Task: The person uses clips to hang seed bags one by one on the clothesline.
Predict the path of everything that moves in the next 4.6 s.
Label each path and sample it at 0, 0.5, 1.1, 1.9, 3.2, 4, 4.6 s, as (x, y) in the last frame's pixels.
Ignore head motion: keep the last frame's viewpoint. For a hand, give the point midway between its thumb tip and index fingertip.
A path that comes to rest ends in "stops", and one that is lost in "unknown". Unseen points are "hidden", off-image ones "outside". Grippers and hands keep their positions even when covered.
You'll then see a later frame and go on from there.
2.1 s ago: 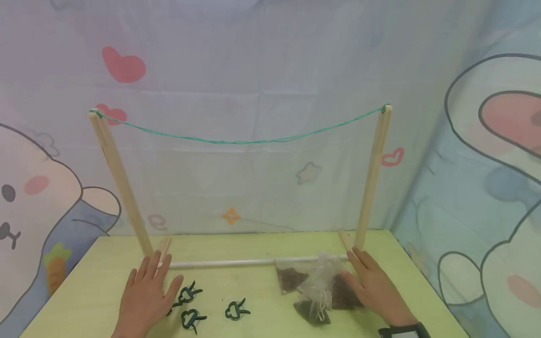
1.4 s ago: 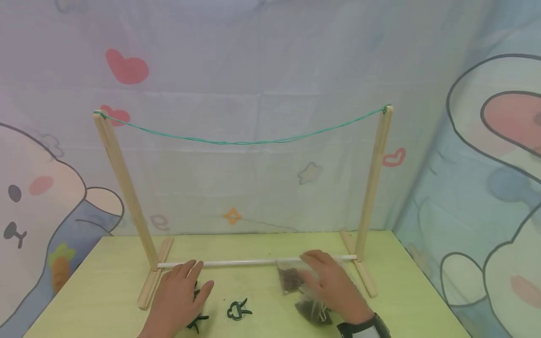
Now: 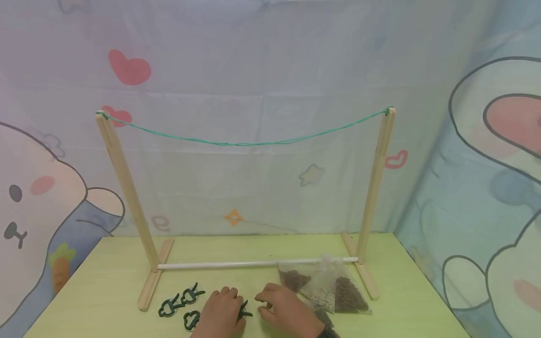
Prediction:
green plastic clip: (243, 310) (243, 307) (249, 282) (257, 279) (240, 277) (234, 277) (222, 239)
small bag of black seeds: (325, 321) (325, 321) hidden hidden (315, 315) (314, 313) (288, 285)
left hand: (250, 304) (248, 301) (264, 273) (266, 272) (246, 262) (241, 263) (229, 230)
right hand: (265, 295) (265, 292) (266, 272) (265, 272) (310, 282) (312, 288) (297, 253)

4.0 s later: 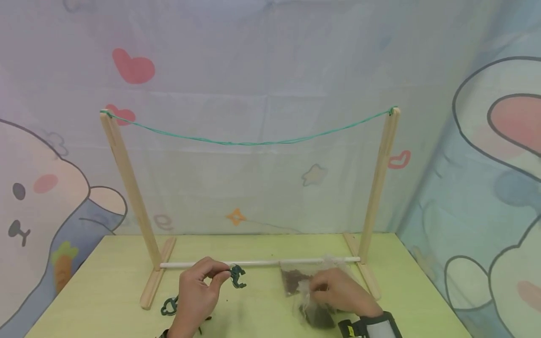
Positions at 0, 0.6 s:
green plastic clip: (238, 276) (226, 238)
small bag of black seeds: (317, 313) (292, 284)
left hand: (244, 262) (232, 229)
right hand: (315, 288) (299, 253)

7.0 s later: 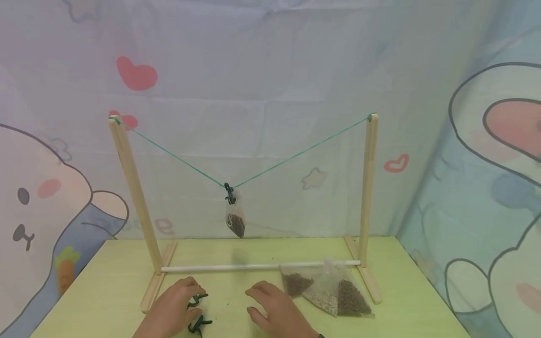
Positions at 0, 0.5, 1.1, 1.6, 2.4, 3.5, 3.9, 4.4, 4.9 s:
green plastic clip: (199, 325) (199, 325) (204, 321) (212, 309) (247, 288) (257, 291) (256, 293) (246, 285) (244, 283)
left hand: (218, 294) (215, 314) (216, 317) (228, 304) (258, 280) (262, 279) (260, 281) (252, 274) (249, 273)
right hand: (256, 290) (246, 304) (246, 306) (251, 299) (255, 285) (261, 285) (261, 286) (296, 261) (332, 255)

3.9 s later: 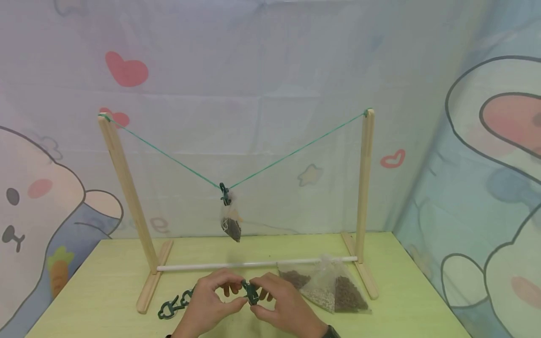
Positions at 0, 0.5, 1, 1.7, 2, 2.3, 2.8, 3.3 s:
green plastic clip: (251, 292) (241, 285) (240, 283) (240, 283) (239, 283) (238, 281) (237, 269) (233, 224)
clear bag of pale seeds: (320, 290) (320, 290) (320, 290) (317, 290) (316, 291) (314, 290) (308, 287) (283, 265)
left hand: (257, 279) (248, 272) (245, 271) (245, 271) (245, 271) (244, 271) (242, 260) (239, 221)
right hand: (258, 284) (293, 259) (329, 252) (331, 258) (323, 263) (322, 267) (316, 264) (294, 238)

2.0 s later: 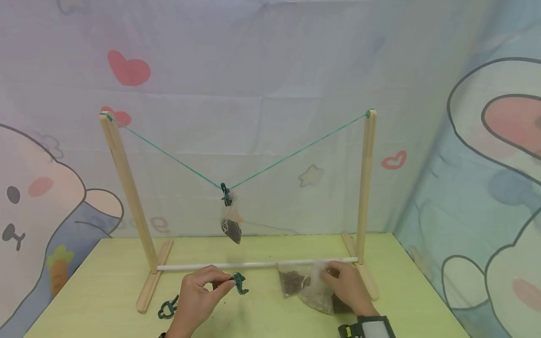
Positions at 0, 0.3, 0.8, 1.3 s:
green plastic clip: (239, 284) (239, 281) (238, 269) (235, 224)
clear bag of pale seeds: (316, 292) (315, 291) (309, 287) (284, 265)
left hand: (246, 271) (245, 271) (243, 260) (240, 221)
right hand: (324, 263) (323, 268) (317, 265) (295, 238)

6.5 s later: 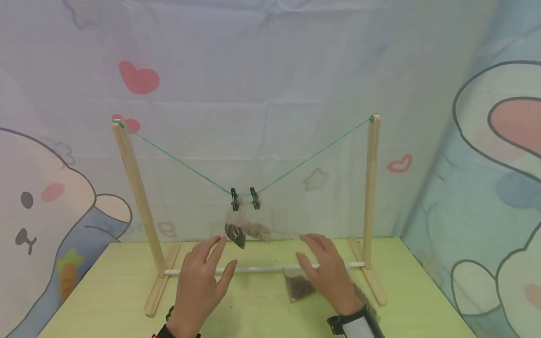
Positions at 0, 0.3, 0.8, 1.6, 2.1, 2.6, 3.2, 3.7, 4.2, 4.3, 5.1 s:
green plastic clip: hidden hidden hidden (202, 300) (202, 300) (205, 298) (205, 301) (207, 307) (221, 285) (226, 283) (253, 289)
left hand: (241, 244) (242, 252) (238, 260) (214, 257) (216, 270) (221, 288) (216, 292) (221, 294) (241, 274) (245, 272) (262, 276)
right hand: (305, 238) (306, 248) (299, 261) (270, 272) (259, 280) (258, 282) (259, 282) (259, 284) (264, 276) (262, 278) (257, 283)

